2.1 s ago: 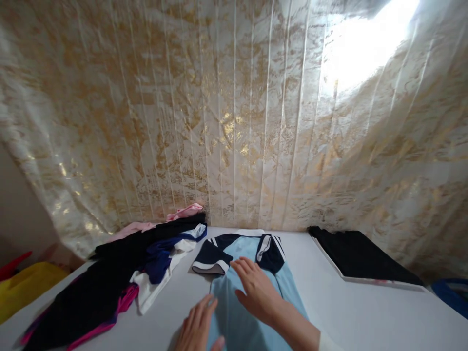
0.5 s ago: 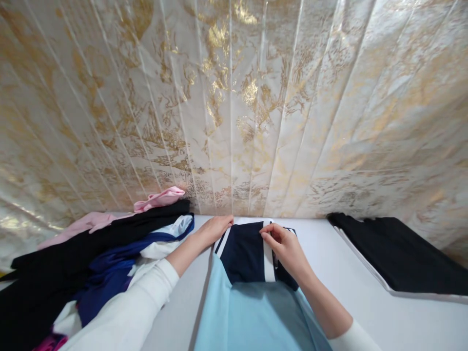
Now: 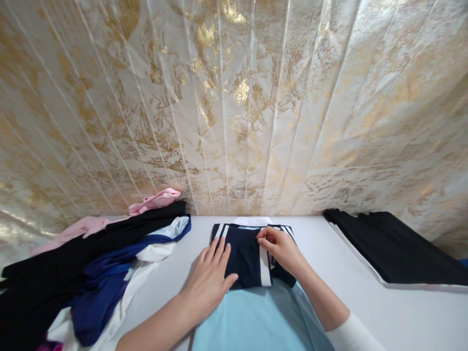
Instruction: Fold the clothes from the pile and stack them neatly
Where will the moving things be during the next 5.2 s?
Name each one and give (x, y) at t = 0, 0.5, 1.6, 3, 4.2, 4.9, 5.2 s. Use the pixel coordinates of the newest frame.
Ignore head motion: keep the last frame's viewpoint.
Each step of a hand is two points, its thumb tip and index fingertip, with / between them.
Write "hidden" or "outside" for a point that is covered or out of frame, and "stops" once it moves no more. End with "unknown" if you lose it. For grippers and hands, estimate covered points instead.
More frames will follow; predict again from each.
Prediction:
left hand: (233, 268)/(230, 244) (221, 250)/(224, 235) (259, 258)/(257, 240) (245, 265)/(267, 265) (252, 235)/(255, 236) (250, 229)/(252, 234) (251, 234)/(253, 236)
right hand: (261, 240)/(259, 242) (265, 240)/(261, 241) (272, 242)/(270, 226) (288, 235)/(277, 223) (277, 245)/(281, 251) stops

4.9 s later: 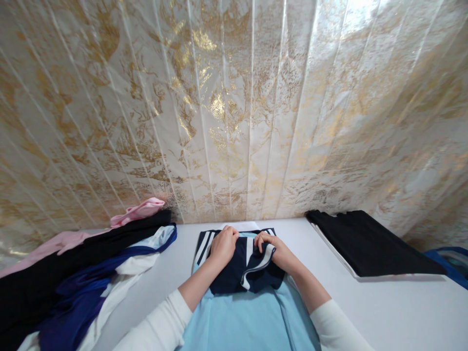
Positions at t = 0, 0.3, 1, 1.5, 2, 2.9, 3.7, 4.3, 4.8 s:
left hand: (235, 234)/(238, 239) (236, 240)/(238, 241) (241, 239)/(237, 235) (241, 238)/(239, 238) (239, 239)/(239, 240) (242, 239)/(239, 234) (242, 237)/(239, 233) (245, 239)/(242, 232) (233, 226)/(232, 229)

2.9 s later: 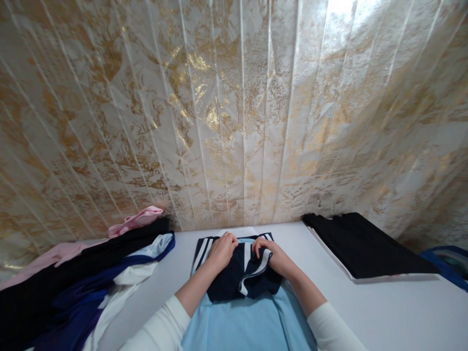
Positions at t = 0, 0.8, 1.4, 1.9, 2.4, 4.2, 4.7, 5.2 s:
light blue T-shirt with navy striped sleeves: (242, 313) (242, 315) (241, 316) (242, 315) (243, 323) (243, 320) (241, 322) (243, 318)
left hand: (240, 245)/(237, 240) (240, 243)/(237, 239) (243, 245)/(240, 238) (231, 232)/(230, 235) (104, 235)/(106, 216) (227, 262)/(231, 251) (236, 271)/(243, 255) (242, 275)/(247, 254)
right hand: (261, 256)/(260, 260) (260, 256)/(260, 260) (261, 256)/(260, 260) (261, 256)/(261, 259) (260, 255)/(262, 256) (266, 238)/(260, 237) (250, 267)/(247, 246) (268, 248)/(259, 233)

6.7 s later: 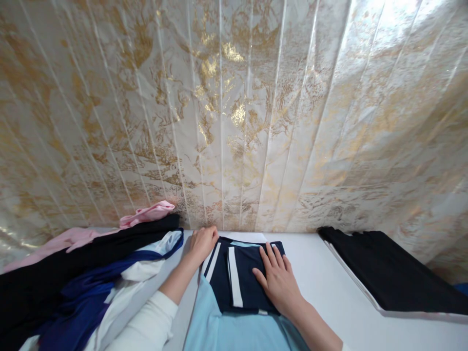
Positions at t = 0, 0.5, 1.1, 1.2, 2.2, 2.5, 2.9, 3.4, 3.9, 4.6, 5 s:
light blue T-shirt with navy striped sleeves: (245, 320) (244, 323) (246, 342) (246, 342) outside outside outside outside outside (250, 326) (247, 313)
left hand: (219, 237)/(216, 232) (220, 236)/(218, 229) (223, 306)/(222, 275) (223, 305)/(221, 274) (243, 317)/(240, 282) outside/(269, 309) unknown
right hand: (254, 269)/(260, 249) (230, 289)/(232, 260) (240, 270)/(235, 254) (247, 267)/(241, 251) (260, 306)/(262, 273) (256, 284)/(257, 260) (262, 288)/(260, 262) outside outside (252, 270)/(253, 252) (255, 274)/(248, 262)

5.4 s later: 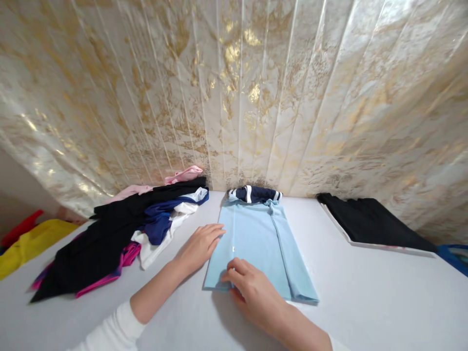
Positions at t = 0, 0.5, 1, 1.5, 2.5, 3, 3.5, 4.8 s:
left hand: (218, 238)/(227, 234) (221, 253)/(227, 240) (218, 252)/(227, 238) (294, 304)/(299, 294) (313, 301)/(312, 291) (305, 295)/(309, 289) (296, 303)/(301, 297) (229, 298)/(240, 293)
right hand: (239, 292)/(221, 288) (228, 282)/(219, 283) (232, 287)/(223, 285) (300, 260)/(281, 257) (331, 311)/(327, 314) (327, 303)/(324, 308) (316, 284)/(307, 287) (292, 306)/(286, 311)

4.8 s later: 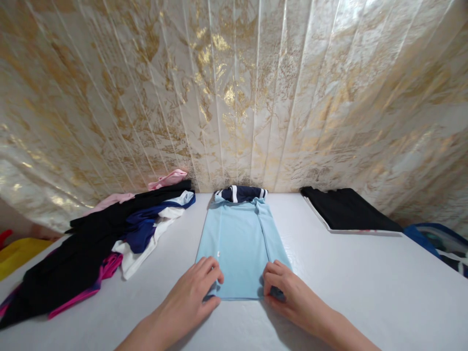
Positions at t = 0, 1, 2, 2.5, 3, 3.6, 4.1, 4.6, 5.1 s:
light blue T-shirt with navy striped sleeves: (241, 241) (242, 241) (240, 244) (240, 246) (240, 246) (241, 247) (242, 247) (241, 249) (242, 256)
left hand: (213, 297)/(224, 291) (218, 294)/(223, 300) (212, 313)/(223, 311) (252, 307)/(252, 309) (257, 305)/(256, 311) (292, 311)/(288, 307) (273, 326)/(278, 308) (201, 301)/(217, 295) (230, 316)/(235, 286)
right hand: (275, 297)/(268, 302) (238, 301)/(233, 297) (256, 287)/(245, 286) (266, 269)/(255, 271) (263, 262)/(253, 257) (321, 310)/(310, 306) (313, 313)/(291, 304) (294, 301)/(280, 301) (291, 300)/(279, 303)

